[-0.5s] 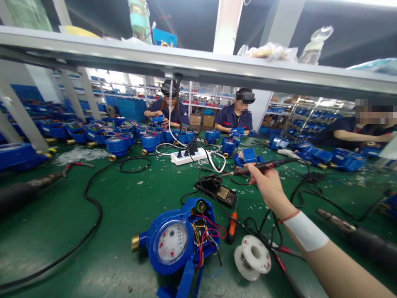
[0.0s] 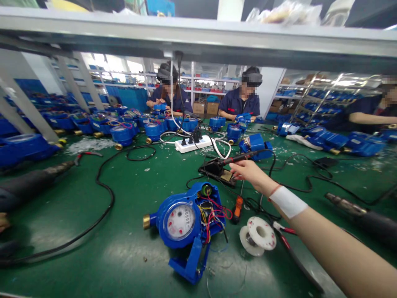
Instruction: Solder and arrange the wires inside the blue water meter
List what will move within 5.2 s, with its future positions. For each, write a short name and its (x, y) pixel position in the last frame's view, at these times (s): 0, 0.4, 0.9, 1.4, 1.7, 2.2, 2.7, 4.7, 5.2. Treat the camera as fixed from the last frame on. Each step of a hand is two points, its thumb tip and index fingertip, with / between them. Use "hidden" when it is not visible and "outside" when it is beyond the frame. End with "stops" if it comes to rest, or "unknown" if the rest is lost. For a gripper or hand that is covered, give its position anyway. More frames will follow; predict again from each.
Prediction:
small black heat-shrink tube: (226, 237) (226, 237) (218, 246) (218, 247) (218, 246) (217, 246) (220, 247) (218, 237) (216, 256)
right hand: (230, 166)/(229, 168) (236, 252)/(224, 247) (227, 239)/(220, 247) (224, 240)/(222, 252) (222, 241)/(223, 255) (223, 240)/(222, 254) (226, 243)/(223, 255) (218, 242)/(221, 241) (213, 254)/(222, 254)

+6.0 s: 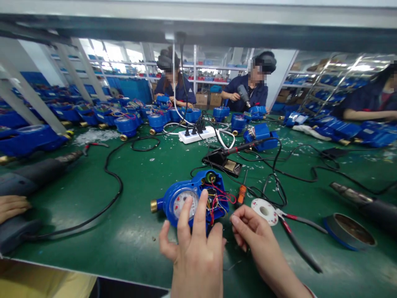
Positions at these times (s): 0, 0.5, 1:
left hand: (221, 235)/(223, 231) (220, 221)/(225, 233) (216, 220)/(225, 231)

